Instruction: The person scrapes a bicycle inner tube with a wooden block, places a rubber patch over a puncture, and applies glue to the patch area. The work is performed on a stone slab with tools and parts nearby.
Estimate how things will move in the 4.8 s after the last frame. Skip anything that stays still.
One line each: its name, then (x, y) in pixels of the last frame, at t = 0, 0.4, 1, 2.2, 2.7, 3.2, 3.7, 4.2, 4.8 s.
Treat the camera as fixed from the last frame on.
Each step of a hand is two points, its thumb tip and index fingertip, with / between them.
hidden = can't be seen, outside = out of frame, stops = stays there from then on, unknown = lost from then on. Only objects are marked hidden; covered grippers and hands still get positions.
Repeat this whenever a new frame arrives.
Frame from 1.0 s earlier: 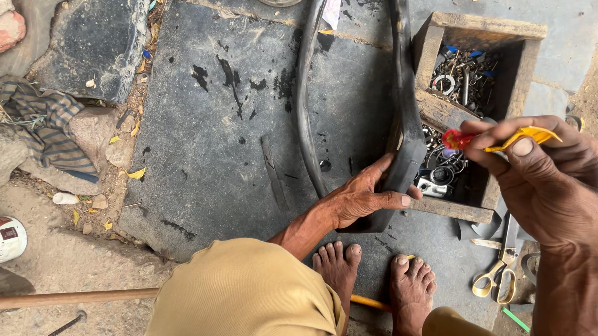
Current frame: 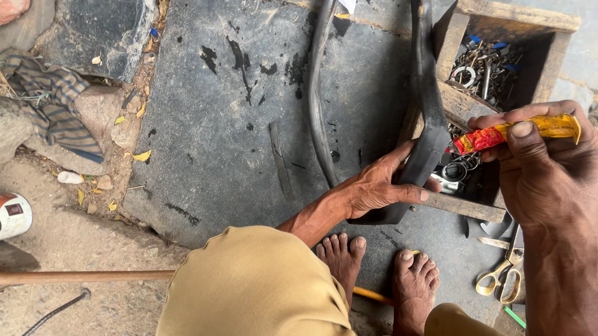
black bicycle inner tube: (433, 126) (433, 128) (432, 126) (430, 118) (426, 118) (449, 121) (453, 117) (451, 122) (448, 113)
red and yellow glue tube: (512, 133) (491, 133) (484, 126) (510, 132) (506, 164) (589, 159) stops
left hand: (426, 200)/(436, 148) (426, 199)/(436, 149) (425, 197)/(436, 146) (423, 194)/(425, 136) (420, 194)/(428, 139) (434, 204)/(444, 146) (433, 203)/(444, 144) (432, 206)/(441, 152) (427, 198)/(436, 156)
right hand: (522, 123)/(517, 123) (490, 129)/(493, 117) (485, 120)/(491, 121) (495, 137)/(506, 144) (478, 167)/(493, 142) (459, 188)/(452, 156) (443, 185)/(433, 154) (443, 191)/(428, 157) (436, 192)/(424, 160)

